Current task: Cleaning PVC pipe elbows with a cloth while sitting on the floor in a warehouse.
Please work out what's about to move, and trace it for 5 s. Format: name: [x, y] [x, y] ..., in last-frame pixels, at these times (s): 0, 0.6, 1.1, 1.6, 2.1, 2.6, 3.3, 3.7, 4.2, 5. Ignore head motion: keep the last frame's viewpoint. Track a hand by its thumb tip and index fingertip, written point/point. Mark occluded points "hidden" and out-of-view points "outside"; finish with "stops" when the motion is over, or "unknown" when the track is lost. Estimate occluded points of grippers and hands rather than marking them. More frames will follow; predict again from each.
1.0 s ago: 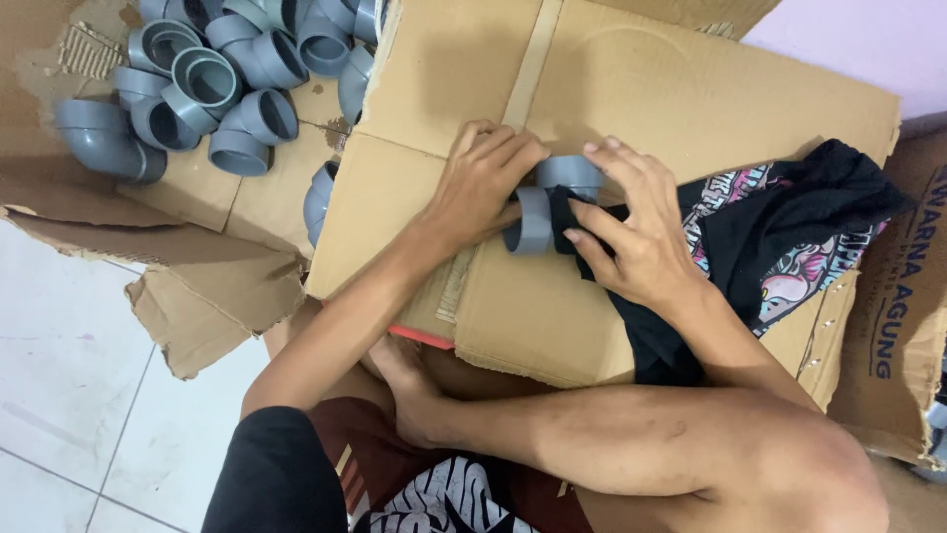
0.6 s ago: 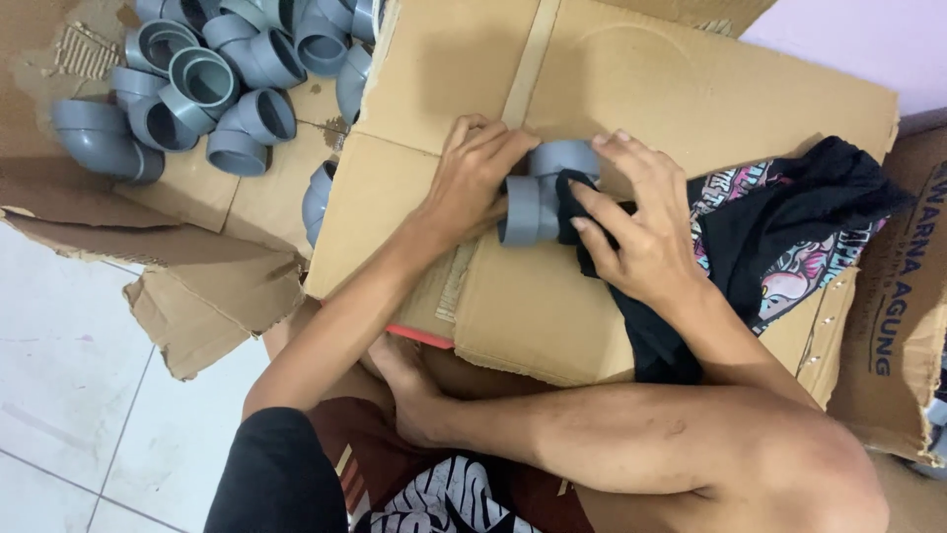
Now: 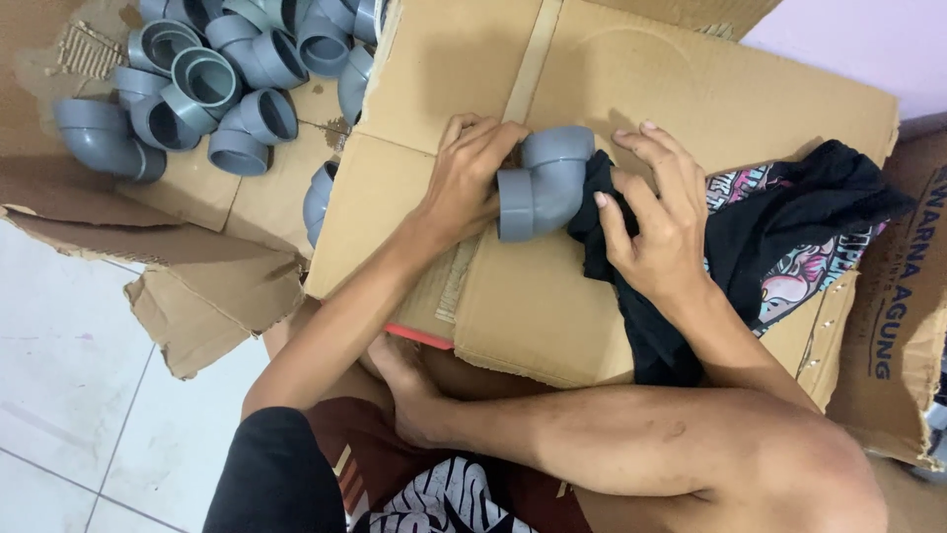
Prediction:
gray PVC pipe elbow: [549, 184] [543, 174] [547, 186] [548, 199] [544, 183] [549, 192] [557, 212] [555, 197] [544, 174] [547, 178]
black cloth with colorful print: [750, 246] [749, 250] [744, 251] [744, 251] [751, 248] [743, 250] [747, 239] [757, 225] [755, 234] [738, 238]
left hand: [533, 168]/[526, 149] [525, 157]/[519, 139] [540, 167]/[535, 142] [546, 177]/[541, 162] [527, 166]/[528, 145] [543, 177]/[540, 147] [544, 192]/[548, 172] [540, 193]/[536, 163] [546, 174]/[525, 159] [540, 169]/[525, 153]
right hand: [599, 188]/[607, 178] [574, 207]/[590, 214] [550, 245]/[562, 244] [563, 217]/[576, 207] [593, 187]/[606, 189] [559, 238]/[565, 233] [579, 211]/[587, 206] [606, 185]/[615, 177] [573, 211]/[590, 215] [558, 253]/[556, 255]

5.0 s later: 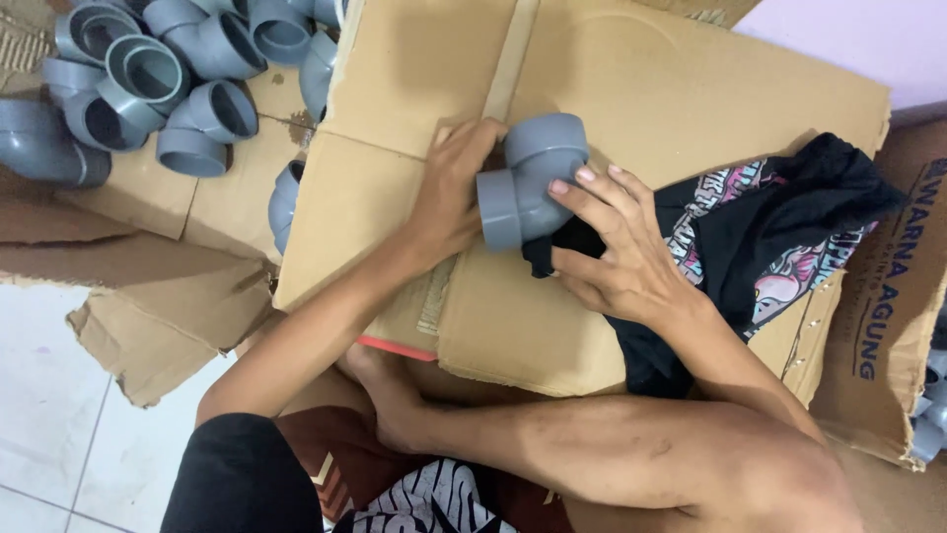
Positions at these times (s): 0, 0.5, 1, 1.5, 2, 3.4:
gray PVC pipe elbow: [534, 181] [537, 214] [538, 214] [535, 200] [528, 188] [532, 179]
left hand: [526, 170]/[510, 154] [526, 189]/[527, 173] [531, 192]/[532, 170] [527, 179]/[522, 158] [503, 171]/[507, 153] [486, 174]/[505, 152]
right hand: [548, 261]/[545, 261] [547, 259]/[556, 244] [566, 231]/[592, 215] [581, 227]/[592, 193] [579, 238]/[600, 194] [550, 240]/[544, 227]

